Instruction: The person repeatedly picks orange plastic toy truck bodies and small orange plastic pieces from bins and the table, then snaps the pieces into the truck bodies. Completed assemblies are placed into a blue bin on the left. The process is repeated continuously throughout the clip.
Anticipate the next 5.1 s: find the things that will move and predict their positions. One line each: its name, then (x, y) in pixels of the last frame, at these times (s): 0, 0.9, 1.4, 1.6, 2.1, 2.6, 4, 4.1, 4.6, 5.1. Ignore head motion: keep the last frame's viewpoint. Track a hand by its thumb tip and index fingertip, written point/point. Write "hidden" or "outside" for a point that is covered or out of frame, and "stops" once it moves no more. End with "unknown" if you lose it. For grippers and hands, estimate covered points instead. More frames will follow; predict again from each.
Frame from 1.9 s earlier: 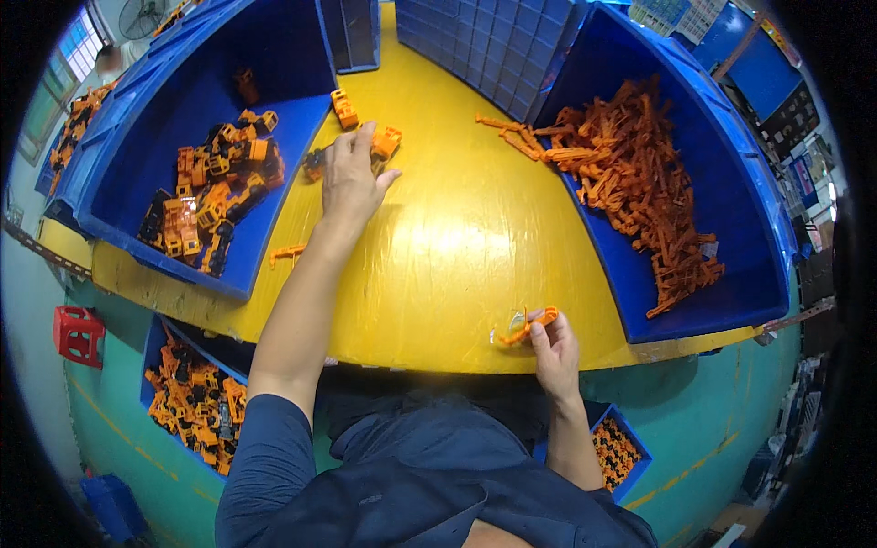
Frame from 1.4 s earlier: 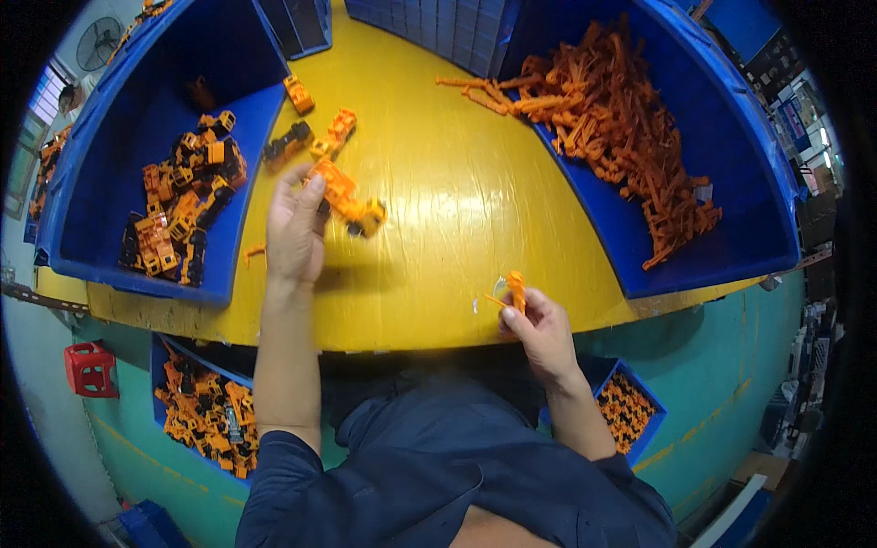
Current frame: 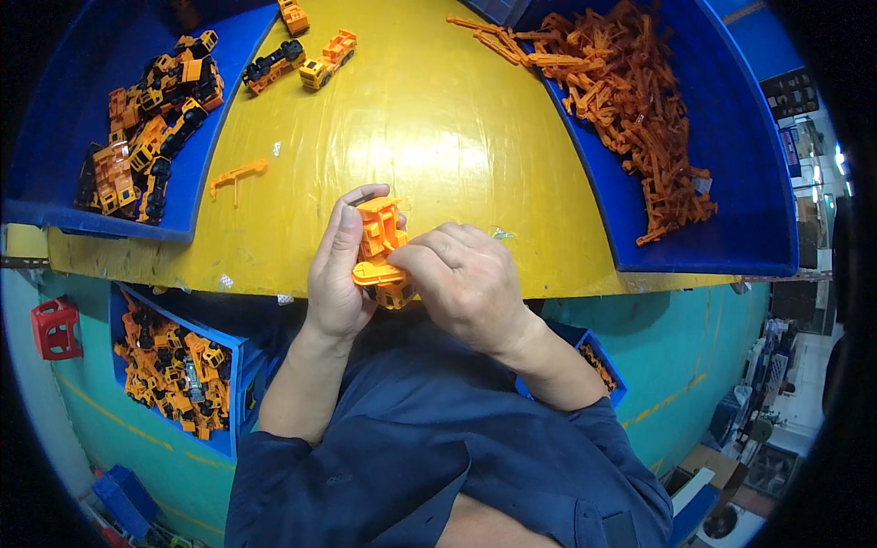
orange toy truck body: (384, 247) (381, 241) (388, 251) (361, 262) (315, 285) (320, 290) hidden hidden hidden hidden
orange toy truck body: (329, 59) (329, 59) (329, 59) (329, 59) (329, 59) (329, 59) (329, 59) (333, 62) (376, 245) (422, 259)
orange plastic crane arm: (380, 273) (399, 238) (401, 242) (375, 257) (333, 279) (341, 282) hidden hidden hidden hidden
orange plastic crane arm: hidden hidden hidden hidden hidden hidden (508, 267) (509, 284) (480, 266) (453, 260)
left hand: (337, 207)/(383, 189) (337, 215)/(368, 191) (370, 227)/(388, 215) (343, 231)/(353, 212) (291, 247)/(296, 230) (308, 256)/(308, 241) (324, 85)/(297, 60) (329, 86)/(305, 73) (352, 189)/(393, 196) (391, 222)/(416, 205)
right hand: (411, 274)/(402, 257) (401, 253)/(420, 249) (398, 259)/(425, 272) (395, 263)/(412, 260) (640, 195)/(649, 183) (647, 189)/(648, 181) (511, 265)/(501, 247) (514, 274)/(501, 255) (480, 268)/(484, 221) (455, 277)/(458, 258)

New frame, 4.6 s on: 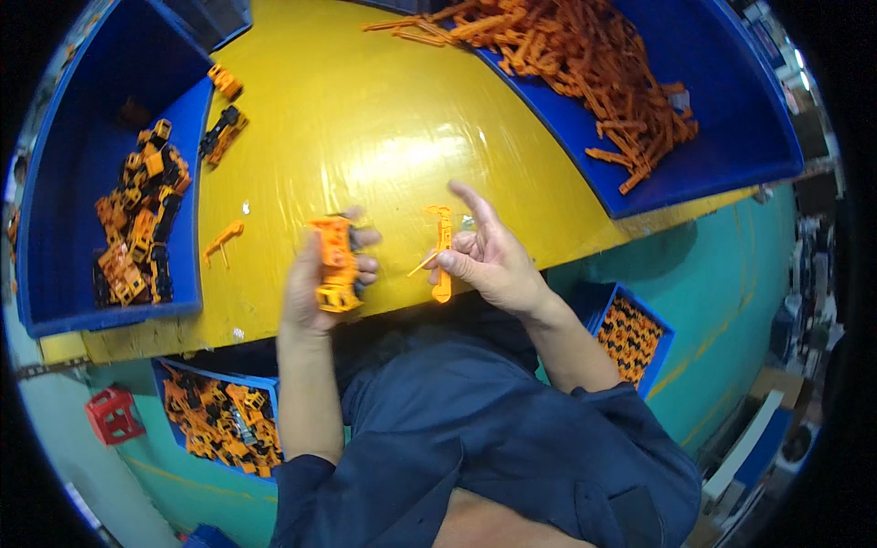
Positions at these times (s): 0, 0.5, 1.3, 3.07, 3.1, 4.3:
orange toy truck body: (337, 262) (379, 262) (371, 274) (343, 290) (344, 294) hidden
orange plastic crane arm: (443, 252) (417, 253) (381, 289) (374, 284) (377, 286) hidden
orange plastic crane arm: hidden hidden hidden (577, 141) (569, 138) (496, 222)
left hand: (307, 219)/(356, 211) (351, 236)/(374, 213) (333, 245)/(378, 223) (332, 266)/(338, 246) (336, 268)/(341, 248) (165, 197)/(156, 186)
right hand: (440, 255)/(438, 208) (423, 269)/(422, 250) (408, 293)/(402, 276) (581, 149)/(580, 132) (570, 148)/(568, 130) (481, 227)/(481, 226)

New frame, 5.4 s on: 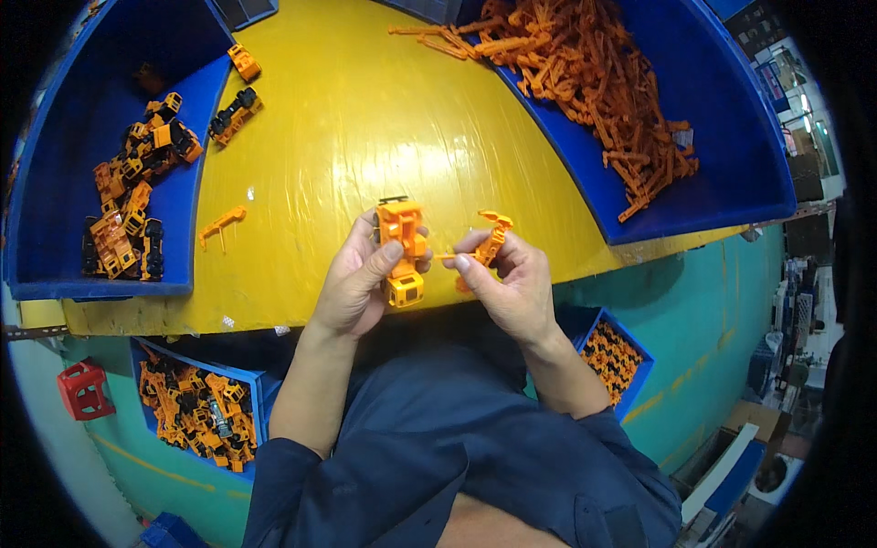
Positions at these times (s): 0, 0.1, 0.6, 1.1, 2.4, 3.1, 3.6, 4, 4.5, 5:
orange toy truck body: (401, 251) (401, 255) (395, 265) (394, 265) (390, 265) (371, 285) (367, 287) (350, 288) (277, 376) hidden
orange plastic crane arm: (488, 247) (475, 245) (403, 306) (432, 264) (401, 255) (389, 281) (386, 285) (368, 280) (290, 362) hidden
left hand: (381, 225)/(401, 205) (365, 220)/(405, 205) (352, 233)/(402, 215) (352, 234)/(395, 220) (366, 244)/(376, 225) (354, 254)/(358, 234) (349, 260)/(358, 240) (327, 260)/(336, 236) (273, 360)/(261, 337) (193, 383)/(189, 380)
right hand: (454, 264)/(455, 255) (440, 267)/(441, 256) (421, 292)/(409, 272) (447, 277)/(422, 255) (402, 273)/(427, 279) (621, 158)/(653, 154) (536, 143)/(570, 105) (553, 170)/(565, 133) (568, 134)/(570, 114) (543, 171)/(532, 154)

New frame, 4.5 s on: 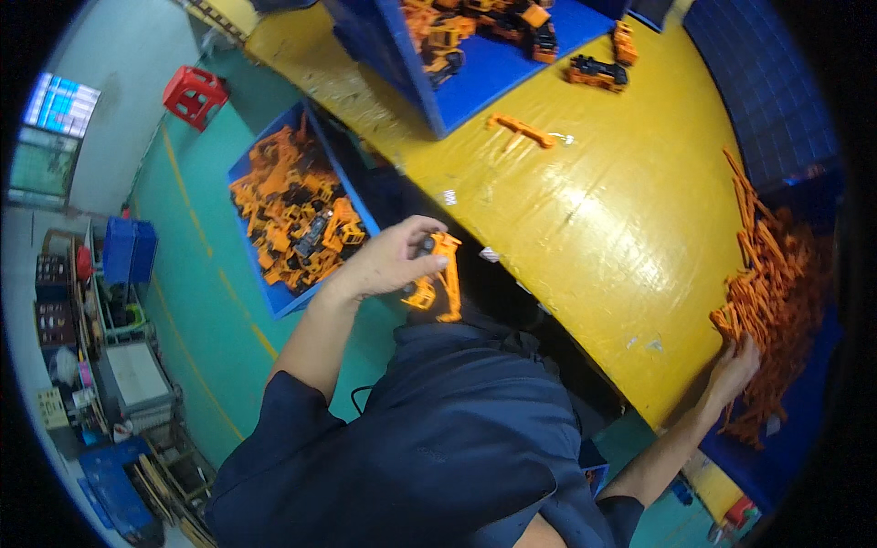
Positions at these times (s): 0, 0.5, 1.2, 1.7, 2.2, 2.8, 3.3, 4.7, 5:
orange toy truck body: (598, 73) (598, 73) (607, 92) (613, 334) (598, 286) (596, 300) (601, 306) (596, 307) (555, 292)
orange plastic crane arm: hidden (712, 338) (654, 398) (670, 313) (660, 326) (618, 323) (610, 328) (612, 311) (577, 313)
left hand: (442, 262)/(446, 234) (336, 196)/(333, 189) (603, 100)/(611, 70) (623, 317)/(637, 316) (613, 279)/(623, 260) (601, 251)/(625, 273) (612, 264)/(629, 275) (612, 282)/(621, 283) (579, 268)/(588, 247)
right hand: (737, 341)/(750, 331) (715, 351)/(721, 334) (654, 401)/(666, 387) (662, 316)/(663, 308) (641, 326)/(644, 318) (610, 333)/(630, 313) (608, 334)/(628, 318) (598, 321)/(607, 340) (640, 324)/(641, 324)

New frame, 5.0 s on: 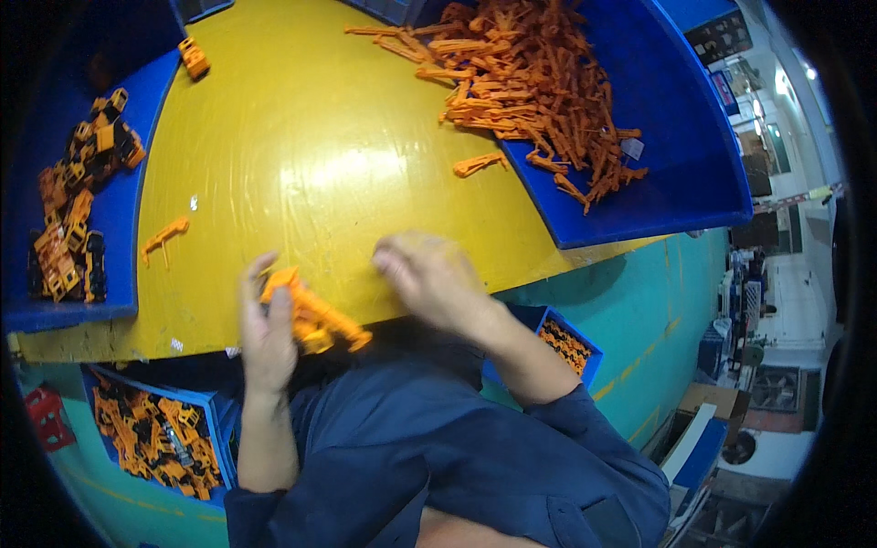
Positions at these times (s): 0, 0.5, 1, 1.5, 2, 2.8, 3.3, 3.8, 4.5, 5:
orange toy truck body: (193, 58) (193, 58) (193, 58) (193, 58) (193, 57) (314, 277) (315, 284) (322, 281) (319, 287) (293, 336)
orange plastic crane arm: (478, 163) (468, 167) (347, 296) (370, 263) (414, 253) (354, 248) (332, 295) (335, 272) (332, 280) (315, 332)
left hand: (284, 287)/(280, 259) (122, 413)/(100, 409) (329, 279)/(331, 280) (346, 283)/(339, 268) (214, 60)/(178, 53) (256, 242)/(300, 227) (273, 254)/(304, 236) (276, 259)/(301, 241) (294, 262)/(314, 250) (270, 300)/(271, 278)
right hand: (379, 260)/(386, 253) (475, 170)/(478, 156) (345, 307)/(339, 295) (358, 272)/(355, 264) (397, 273)/(405, 258) (341, 270)/(339, 246) (343, 304)/(340, 282) (343, 291)/(349, 279) (335, 299)/(360, 301) (446, 187)/(446, 179)

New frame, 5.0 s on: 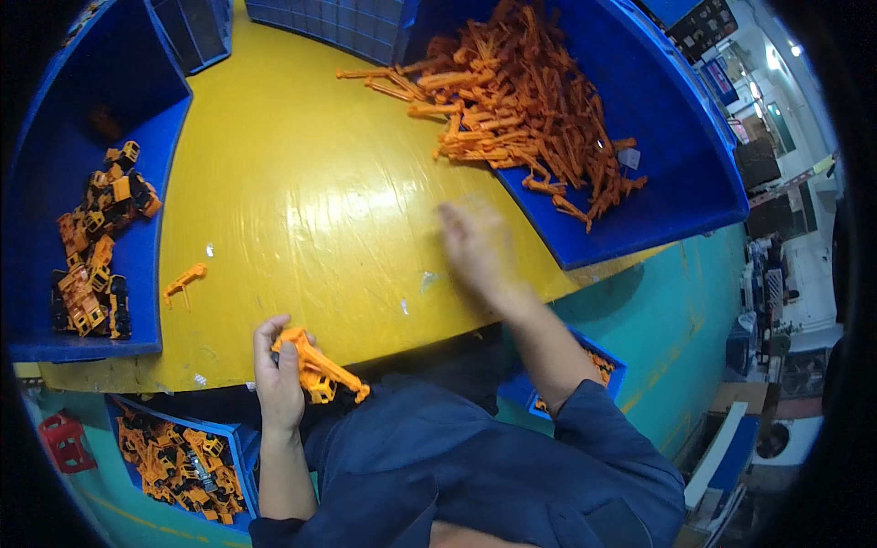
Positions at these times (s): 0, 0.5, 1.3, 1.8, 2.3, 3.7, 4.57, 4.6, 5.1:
orange toy truck body: (144, 196) (144, 196) (144, 196) (144, 196) (139, 182) (340, 321) (329, 333) stops
orange plastic crane arm: hidden (484, 154) (367, 289) (378, 327) (416, 282) (402, 277) (341, 331) (341, 332) (354, 316)
left hand: (286, 337)/(286, 317) (161, 447)/(151, 450) (355, 307)/(355, 294) (349, 310)/(346, 295) (149, 196)/(133, 196) (302, 283)/(333, 279) (296, 301)/(328, 282) (295, 302)/(327, 282) (286, 307)/(318, 278)
right hand: (445, 222)/(444, 213) (489, 163)/(491, 157) (367, 313)/(356, 292) (388, 309)/(366, 297) (404, 298)/(405, 298) (393, 290)/(393, 287) (359, 339)/(348, 323) (360, 340)/(349, 324) (350, 330)/(354, 314)

